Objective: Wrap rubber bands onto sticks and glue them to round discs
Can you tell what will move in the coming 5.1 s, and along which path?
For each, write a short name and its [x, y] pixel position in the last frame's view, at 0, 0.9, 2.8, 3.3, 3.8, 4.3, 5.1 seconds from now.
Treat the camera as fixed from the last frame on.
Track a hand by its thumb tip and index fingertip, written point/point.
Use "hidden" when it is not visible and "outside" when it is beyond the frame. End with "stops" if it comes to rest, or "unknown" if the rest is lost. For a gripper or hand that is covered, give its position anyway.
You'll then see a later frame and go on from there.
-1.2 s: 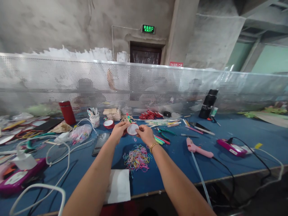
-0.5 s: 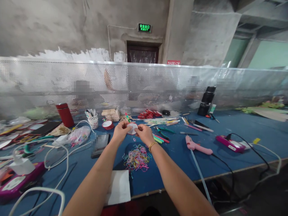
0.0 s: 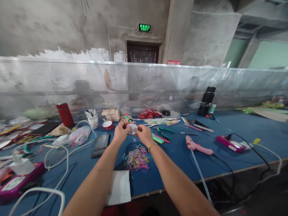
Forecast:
round white disc with red rim: [132, 128] [131, 129] [131, 130] [130, 132] [130, 131] [128, 130] [123, 129]
left hand: [131, 127]/[130, 124] [131, 127]/[129, 125] [130, 124]/[130, 125] [131, 131]/[130, 127] [131, 130]/[130, 126] [129, 128]/[127, 125] [122, 126]/[122, 123]
right hand: [135, 129]/[135, 131] [137, 127]/[136, 128] [136, 129]/[136, 131] [135, 130]/[136, 132] [135, 130]/[136, 131] [135, 127]/[136, 130] [143, 123]/[142, 126]

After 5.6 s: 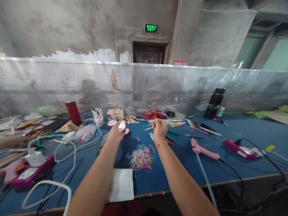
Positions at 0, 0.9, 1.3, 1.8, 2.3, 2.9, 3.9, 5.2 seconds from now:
round white disc with red rim: [122, 127] [126, 126] [128, 126] [132, 127] [132, 128] [133, 129] [133, 129] [133, 138]
left hand: [121, 121]/[120, 120] [125, 123]/[126, 122] [125, 124]/[125, 120] [129, 125]/[129, 121] [132, 125]/[132, 123] [133, 129]/[131, 127] [133, 128]/[132, 125] [132, 135]/[132, 133]

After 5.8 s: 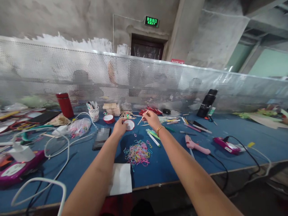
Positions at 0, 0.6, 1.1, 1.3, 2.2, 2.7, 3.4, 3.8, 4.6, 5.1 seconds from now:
round white disc with red rim: [129, 125] [133, 128] [135, 131] stops
thin wooden stick: [143, 118] [142, 127] [149, 124] [147, 125] [143, 123] [137, 124] [141, 120] [143, 122] [141, 122] [140, 121]
green-handled cutting pliers: [168, 129] [168, 129] [168, 129] [168, 129] [168, 129] [168, 129] [168, 129] [168, 129] [168, 129] [160, 126]
right hand: [144, 114]/[143, 115] [143, 124]/[142, 125] [148, 119]/[145, 119] [146, 120]/[143, 121] [144, 124]/[142, 123] [140, 126]/[140, 125] [150, 117]/[150, 122] [151, 116]/[149, 124] [172, 124]/[172, 125] [163, 132]/[164, 126]

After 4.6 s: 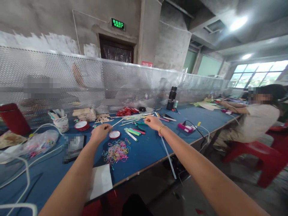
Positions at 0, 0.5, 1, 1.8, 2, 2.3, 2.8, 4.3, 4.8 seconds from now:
thin wooden stick: [117, 124] [116, 124] [112, 121] [102, 117] [106, 118] [108, 120] stops
green-handled cutting pliers: [141, 125] [137, 125] [142, 122] [117, 127] [116, 127] [116, 128] [117, 127] [115, 129] [115, 130]
right hand: [145, 121]/[145, 122] [140, 130]/[140, 125] [141, 118]/[141, 123] [116, 134]/[113, 125] [116, 136]/[113, 126] [115, 135]/[112, 126] [116, 134]/[113, 126] [115, 137]/[113, 125] [114, 136]/[112, 128]

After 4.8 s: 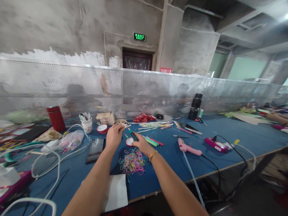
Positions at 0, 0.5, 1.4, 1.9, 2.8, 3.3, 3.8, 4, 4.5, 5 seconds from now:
thin wooden stick: [126, 127] [127, 128] [127, 127] [126, 127] [126, 127] [127, 132] [128, 133] [128, 132] [128, 132] [128, 129]
green-handled cutting pliers: [134, 136] [134, 137] [133, 136] [133, 137] [156, 135] [165, 134] stops
right hand: [132, 143]/[130, 134] [133, 144]/[131, 138] [132, 144]/[130, 136] [133, 145]/[129, 133] [151, 127]/[156, 124] [129, 131]/[130, 133] [130, 132]/[131, 134] [129, 132]/[131, 134] [129, 132]/[130, 134] [133, 128]/[129, 126]

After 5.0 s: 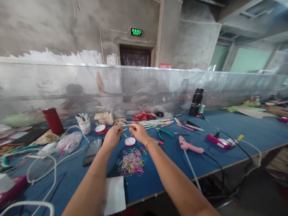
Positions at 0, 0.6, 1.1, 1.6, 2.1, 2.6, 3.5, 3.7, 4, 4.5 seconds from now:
thin wooden stick: [125, 129] [120, 125] [123, 134] [126, 132] [126, 130] [125, 132] [127, 129] [127, 130] stops
pink hot glue gun: [188, 146] [188, 146] [188, 146] [188, 146] [188, 146] [188, 146] [188, 146] [188, 146] [187, 144] [168, 148]
left hand: [122, 130]/[125, 124] [122, 127]/[122, 122] [122, 135]/[123, 137] [128, 135]/[129, 131] [129, 135]/[129, 133] [127, 132]/[128, 130] [129, 132]/[128, 129] [130, 132]/[130, 129] [130, 133]/[131, 129] [128, 135]/[131, 131]
right hand: [131, 128]/[127, 125] [147, 125]/[146, 121] [138, 131]/[136, 132] [128, 132]/[127, 129] [127, 131]/[126, 128] [130, 128]/[127, 130] [198, 148]/[192, 140] [197, 150]/[188, 140] [196, 149]/[191, 145] [172, 151]/[162, 150]

